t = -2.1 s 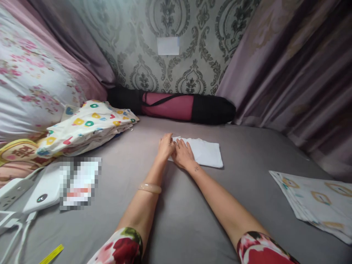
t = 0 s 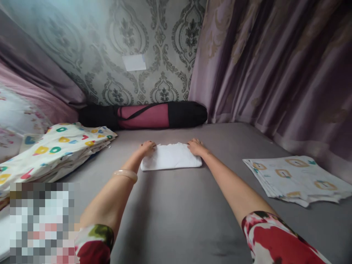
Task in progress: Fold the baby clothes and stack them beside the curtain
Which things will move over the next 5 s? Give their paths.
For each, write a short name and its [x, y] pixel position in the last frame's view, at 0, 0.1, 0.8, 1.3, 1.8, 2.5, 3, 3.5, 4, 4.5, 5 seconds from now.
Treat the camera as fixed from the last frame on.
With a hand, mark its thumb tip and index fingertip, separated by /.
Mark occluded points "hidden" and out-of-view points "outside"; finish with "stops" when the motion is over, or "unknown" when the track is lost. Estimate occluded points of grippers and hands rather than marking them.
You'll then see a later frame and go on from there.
folded white baby garment: [172, 156] [172, 157] [174, 154] [177, 194] [176, 189] [176, 189] [177, 191] [178, 188] stops
left hand: [153, 149]/[156, 147] [154, 149]/[156, 147] [152, 148]/[154, 144] [141, 212]/[153, 207] [172, 194]/[176, 182] [179, 200]/[176, 173] [179, 200]/[178, 175] [162, 187]/[159, 172] [153, 186]/[155, 175] [137, 178]/[142, 173] [134, 177]/[140, 173]
right hand: [189, 145]/[187, 145] [189, 146]/[188, 145] [199, 145]/[196, 145] [218, 206]/[203, 205] [179, 190]/[175, 175] [178, 189]/[176, 173] [186, 187]/[184, 172] [192, 185]/[192, 170] [170, 188]/[170, 174] [152, 192]/[155, 175] [135, 191]/[142, 174]

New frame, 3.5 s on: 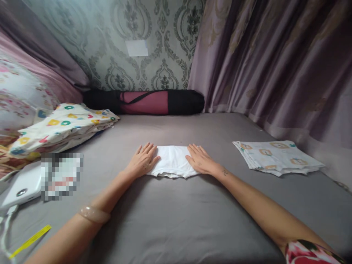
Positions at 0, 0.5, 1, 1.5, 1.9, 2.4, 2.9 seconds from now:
left hand: [160, 157]/[157, 148] [152, 157]/[154, 150] [138, 149]/[142, 147] [135, 148]/[140, 147] [138, 150]/[141, 146] [166, 156]/[170, 147] [169, 159]/[168, 150]
right hand: [185, 157]/[186, 148] [167, 158]/[167, 149] [151, 161]/[153, 150] [136, 160]/[142, 149] [141, 154]/[142, 146] [171, 155]/[169, 145] [172, 158]/[171, 148]

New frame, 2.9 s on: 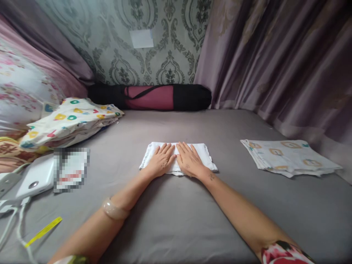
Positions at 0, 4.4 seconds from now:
folded white baby garment: [178, 158] [279, 155]
left hand: [175, 156]/[174, 146] [267, 155]/[253, 142]
right hand: [179, 156]/[177, 145] [325, 152]/[322, 149]

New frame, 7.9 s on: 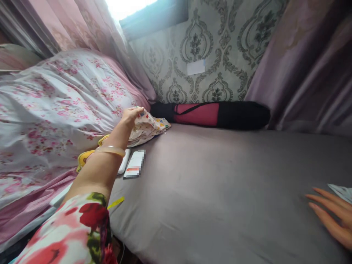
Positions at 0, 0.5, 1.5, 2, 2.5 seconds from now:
baby shirt with colorful letter print: hidden [188, 123] [230, 165] [234, 166] [231, 171]

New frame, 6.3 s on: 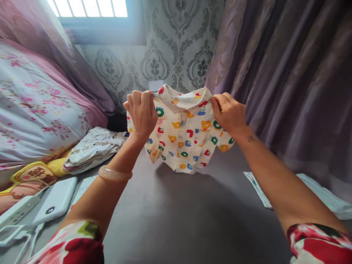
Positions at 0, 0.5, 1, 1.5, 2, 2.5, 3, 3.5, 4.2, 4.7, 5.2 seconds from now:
baby shirt with colorful letter print: [181, 132] [177, 159] [176, 210] [176, 205] [179, 196] [178, 192] [178, 188] [178, 188] [176, 189] [177, 190] [178, 184]
right hand: [211, 100]/[210, 102] [276, 95]/[250, 97] [200, 141]/[201, 143] [192, 155]/[194, 157] [193, 152]/[193, 153] [188, 152]/[189, 153] [188, 150]/[189, 151] [210, 158]/[212, 159] [212, 156]/[211, 157] [215, 157]/[216, 157] [215, 175]/[213, 178]

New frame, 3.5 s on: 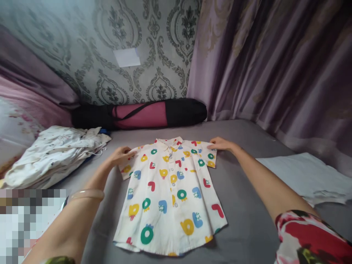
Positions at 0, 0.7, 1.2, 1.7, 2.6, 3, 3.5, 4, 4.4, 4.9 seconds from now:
left hand: [139, 152]/[134, 154] [129, 151]/[131, 150] [127, 152]/[124, 151] unknown
right hand: [206, 148]/[209, 148] [209, 145]/[208, 144] [213, 145]/[213, 144] [214, 169]/[212, 171] [218, 204]/[220, 206] [219, 207]/[213, 203] [205, 190]/[204, 189] [181, 195]/[179, 177] outside/[170, 255] outside/[147, 259]

